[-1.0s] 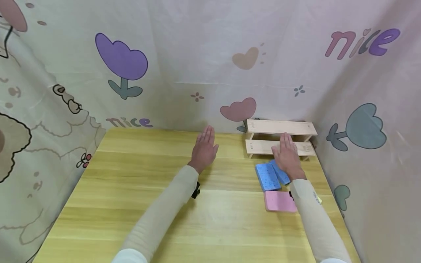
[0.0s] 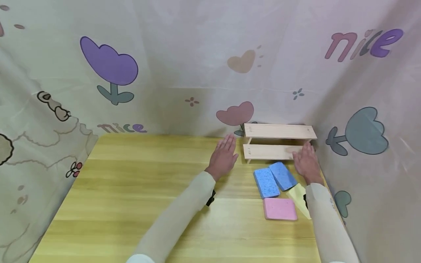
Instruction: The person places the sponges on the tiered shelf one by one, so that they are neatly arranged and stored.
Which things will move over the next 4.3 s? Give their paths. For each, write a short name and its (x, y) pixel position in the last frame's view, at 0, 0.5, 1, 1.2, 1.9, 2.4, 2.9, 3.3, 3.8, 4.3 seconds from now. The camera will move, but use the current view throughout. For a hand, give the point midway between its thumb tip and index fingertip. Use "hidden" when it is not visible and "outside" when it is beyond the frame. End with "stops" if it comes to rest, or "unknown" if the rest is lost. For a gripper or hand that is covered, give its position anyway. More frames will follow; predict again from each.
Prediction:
two-tier wooden shelf: (279, 141) (279, 141) (278, 141) (279, 142) (278, 142) (274, 143) (265, 142) (259, 142) (250, 142) (239, 141)
right hand: (299, 148) (302, 151) (302, 153) (301, 153) (301, 154) (296, 154) (291, 154) (285, 153) (277, 155) (267, 155)

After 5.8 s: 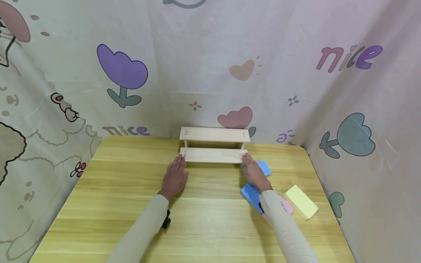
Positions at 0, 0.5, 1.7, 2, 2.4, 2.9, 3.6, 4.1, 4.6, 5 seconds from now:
yellow sponge: (301, 202) (301, 202) (301, 202) (301, 202) (301, 202) (301, 202) (297, 195) (298, 195) (298, 195) (296, 189)
right hand: (241, 161) (240, 161) (268, 163) (279, 173) (301, 185) (306, 202) (305, 209) (305, 210) (305, 210) (305, 205)

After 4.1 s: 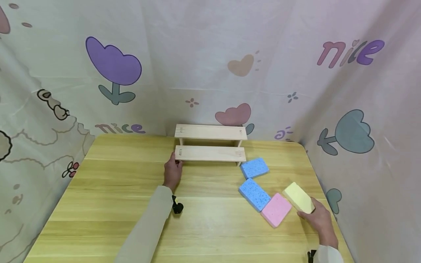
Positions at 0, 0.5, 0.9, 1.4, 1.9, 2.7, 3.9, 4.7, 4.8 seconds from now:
yellow sponge: (299, 198) (299, 198) (297, 192) (288, 179) (277, 163) (256, 143) (221, 126) (199, 127) (198, 127)
right hand: (302, 208) (303, 208) (302, 203) (294, 187) (283, 170) (260, 148) (225, 130) (202, 129) (201, 129)

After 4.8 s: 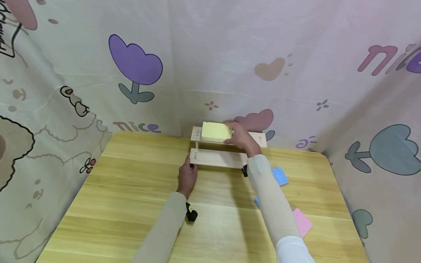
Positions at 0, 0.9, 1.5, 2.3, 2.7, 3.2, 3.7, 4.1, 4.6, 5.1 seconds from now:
right hand: (219, 134) (216, 133) (216, 134) (216, 133) (222, 134) (242, 136) (264, 147) (274, 158) (276, 172) (276, 177)

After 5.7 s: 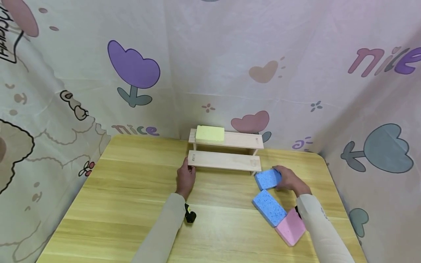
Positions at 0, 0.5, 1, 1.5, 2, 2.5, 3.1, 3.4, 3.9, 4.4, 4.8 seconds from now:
blue sponge: (268, 179) (270, 179) (270, 179) (273, 181) (277, 181) (282, 175) (278, 167) (277, 162) (270, 152) (261, 145) (252, 141)
right hand: (271, 179) (271, 179) (272, 179) (274, 182) (278, 182) (284, 177) (281, 169) (280, 164) (273, 154) (264, 147) (254, 143)

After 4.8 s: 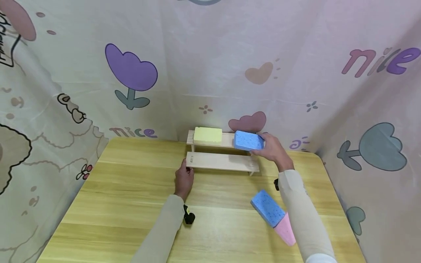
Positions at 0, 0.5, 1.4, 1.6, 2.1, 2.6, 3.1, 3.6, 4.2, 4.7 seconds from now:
blue sponge: (249, 141) (241, 138) (237, 138) stops
right hand: (251, 143) (242, 140) (238, 138) (238, 138) (237, 138) (237, 138) (238, 139) (243, 140) (262, 150) (272, 165)

